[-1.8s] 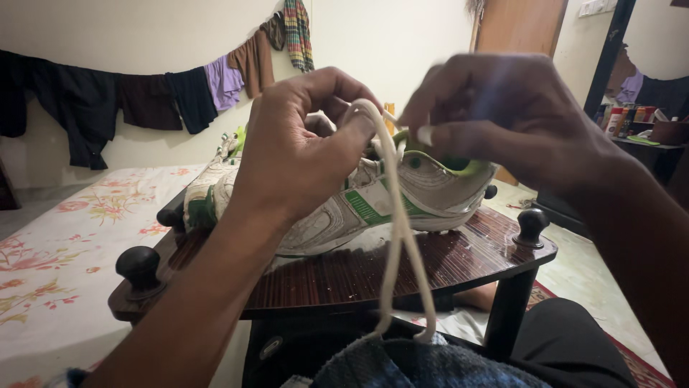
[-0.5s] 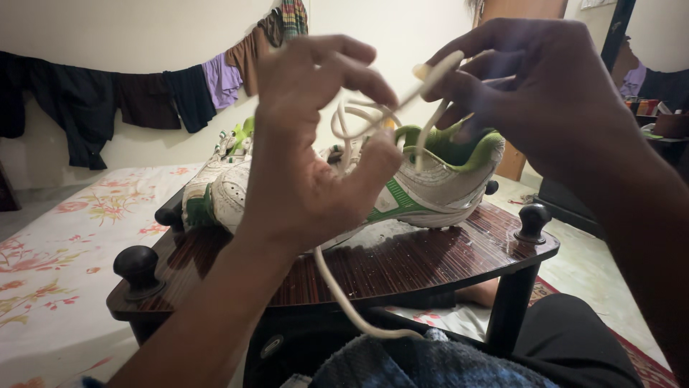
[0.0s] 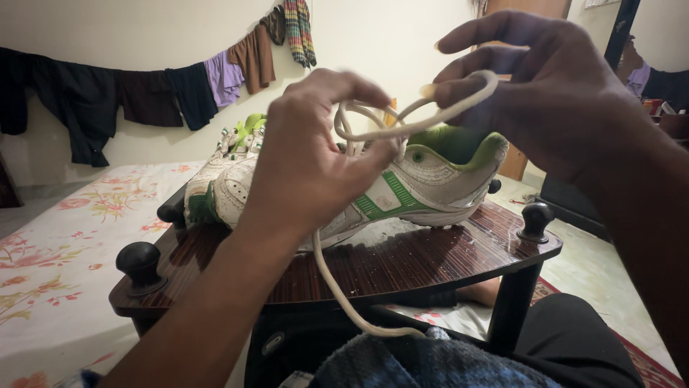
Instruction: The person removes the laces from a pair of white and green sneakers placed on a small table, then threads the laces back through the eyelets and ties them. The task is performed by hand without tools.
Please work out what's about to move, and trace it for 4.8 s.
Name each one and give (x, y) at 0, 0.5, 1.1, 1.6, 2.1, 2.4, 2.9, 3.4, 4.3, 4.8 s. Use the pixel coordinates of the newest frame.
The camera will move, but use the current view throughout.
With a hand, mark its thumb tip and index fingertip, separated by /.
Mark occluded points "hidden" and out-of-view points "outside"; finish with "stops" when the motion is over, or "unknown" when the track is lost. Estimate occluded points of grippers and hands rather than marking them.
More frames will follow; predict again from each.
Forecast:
white and green sneaker: (366, 194) (366, 196) (354, 200) (353, 207) (351, 210) (351, 212) (350, 213) (351, 215) stops
off-white shoelace: (388, 131) (388, 145) (381, 172) (379, 176) (378, 180) (378, 181) (377, 179) (379, 181) stops
left hand: (393, 144)/(383, 114) (408, 156)/(391, 128) (397, 203)/(367, 127) (401, 217)/(380, 124) (406, 218)/(386, 129) (399, 220)/(378, 134) (397, 223)/(379, 138) (400, 227)/(391, 145) (405, 230)/(393, 149) (401, 226)/(387, 151)
right hand: (462, 113)/(447, 56) (428, 88)/(418, 90) (431, 152)/(440, 139) (446, 153)/(447, 146) (445, 154)/(451, 150) (450, 152)/(446, 149) (442, 151)/(439, 146) (439, 169)/(430, 164) (442, 169)/(436, 162) (458, 172)/(445, 157)

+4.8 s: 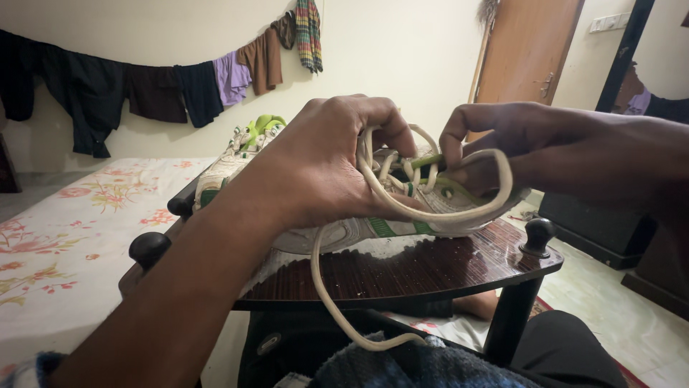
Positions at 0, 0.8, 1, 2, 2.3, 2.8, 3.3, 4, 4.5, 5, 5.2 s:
white and green sneaker: (368, 221) (366, 211) (363, 210) (367, 202) (369, 204) (369, 204) (384, 201) stops
off-white shoelace: (396, 185) (388, 168) (390, 170) (378, 151) (381, 153) (406, 159) (416, 148) (413, 143) (412, 170) (418, 171) (434, 166)
left hand: (415, 231)/(404, 157) (411, 214)/(400, 115) (409, 213)/(385, 87) (349, 61)/(341, 56) (358, 70)/(335, 81) (396, 143)/(374, 81) (408, 153)/(387, 102) (355, 103)/(346, 160) (426, 166)/(413, 156) (414, 124)/(420, 150) (419, 163)/(413, 157)
right hand: (470, 182)/(458, 167) (455, 203)/(433, 179) (455, 182)/(453, 167) (482, 164)/(473, 162) (525, 151)/(517, 153) (606, 165)/(562, 138) (458, 122)/(435, 98) (491, 69)/(448, 50) (439, 121)/(441, 126) (554, 24)/(483, 41) (506, 41)/(471, 63)

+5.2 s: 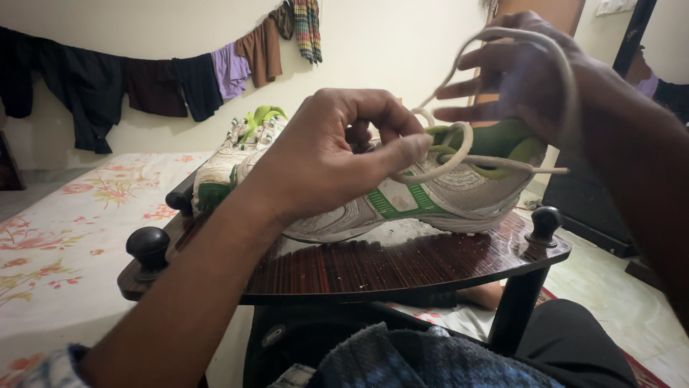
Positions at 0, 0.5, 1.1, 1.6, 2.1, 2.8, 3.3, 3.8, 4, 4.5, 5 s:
off-white shoelace: (436, 156) (445, 152) (431, 156) (437, 154) (430, 154) (407, 142) (419, 145) (428, 169) stops
left hand: (420, 151)/(414, 146) (425, 158)/(417, 153) (437, 195)/(432, 142) (429, 213)/(429, 149) (447, 186)/(433, 154) (404, 148)/(390, 128) (417, 213)/(400, 141) (400, 250)/(378, 104) (440, 263)/(414, 134) (431, 260)/(400, 115) (434, 257)/(405, 105)
right hand: (508, 27)/(473, 51) (450, 96)/(426, 79) (497, 182)/(483, 160) (484, 127)/(457, 127) (506, 103)/(477, 118) (498, 199)/(473, 180) (473, 172)/(448, 167) (504, 246)/(489, 239) (524, 234)/(510, 229) (506, 236)/(473, 215) (512, 238)/(477, 212)

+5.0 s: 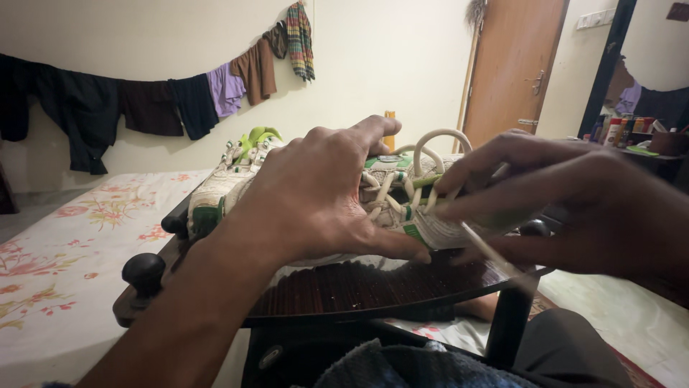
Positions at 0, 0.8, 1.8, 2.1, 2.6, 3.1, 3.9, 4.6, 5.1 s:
white and green sneaker: (375, 207) (375, 207) (372, 207) (376, 205) (362, 210) (432, 259) (452, 255) (436, 255) (447, 250)
off-white shoelace: (415, 189) (414, 190) (415, 196) (419, 197) (421, 172) (418, 177) (417, 186) (407, 189) (422, 186)
left hand: (421, 274)/(389, 126) (419, 268)/(391, 133) (414, 263)/(384, 153) (413, 270)/(397, 156) (405, 219)/(419, 163) (375, 170)/(358, 193) (314, 67)/(348, 101) (365, 131)/(382, 88) (384, 172)/(383, 156)
right hand: (496, 253)/(461, 228) (475, 243)/(457, 226) (521, 237)/(505, 236) (563, 170)/(507, 171) (498, 154)/(478, 166) (467, 121)/(441, 147) (430, 117)/(405, 132) (418, 133)/(396, 148) (436, 153)/(419, 151)

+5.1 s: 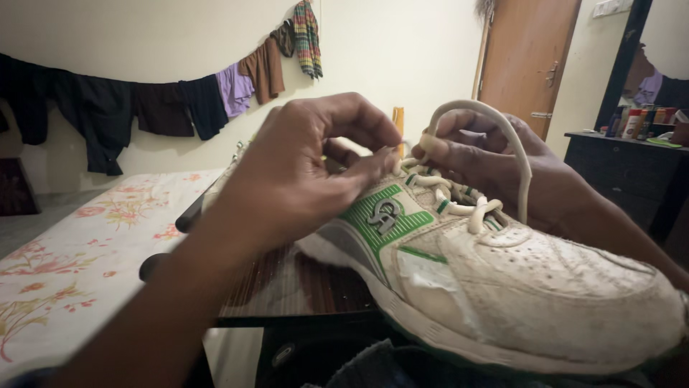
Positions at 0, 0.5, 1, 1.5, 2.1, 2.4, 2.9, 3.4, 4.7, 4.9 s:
white and green sneaker: (463, 248) (450, 254) stops
left hand: (397, 170)/(395, 153) (419, 151)/(408, 136) (423, 139)/(417, 129) (412, 141)/(406, 134) (419, 141)/(418, 135) (414, 142)/(416, 131) (413, 144)/(416, 133) (413, 147)/(413, 132) (312, 145)/(293, 171) (243, 151)/(198, 138)
right hand: (449, 149)/(431, 147) (424, 133)/(424, 108) (430, 122)/(420, 110) (446, 146)/(438, 140) (446, 135)/(415, 127) (437, 149)/(424, 121) (423, 139)/(430, 128) (430, 124)/(415, 98) (456, 162)/(440, 146) (454, 167)/(440, 152)

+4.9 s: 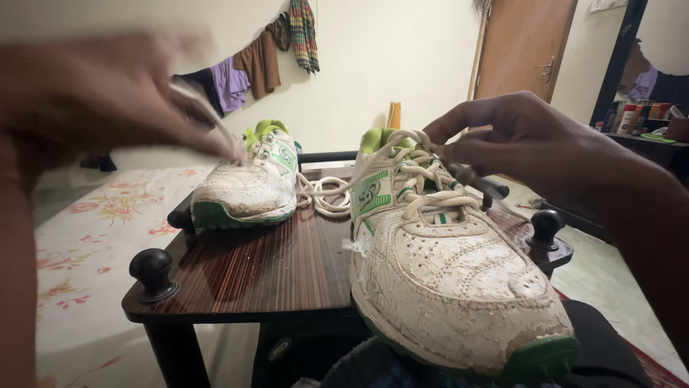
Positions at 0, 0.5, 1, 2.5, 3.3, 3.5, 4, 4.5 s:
left hand: (235, 144)/(189, 132) (399, 153)/(390, 143) (371, 149)/(362, 159) (408, 137)/(424, 139) (404, 146)/(412, 80) (404, 144)/(414, 79) (405, 145)/(422, 87) (396, 146)/(376, 139)
right hand: (450, 162)/(436, 146) (434, 144)/(428, 154) (446, 146)/(439, 157) (434, 110)/(442, 105) (441, 148)/(412, 144) (438, 156)/(424, 152) (439, 156)/(423, 136) (421, 144)/(414, 153)

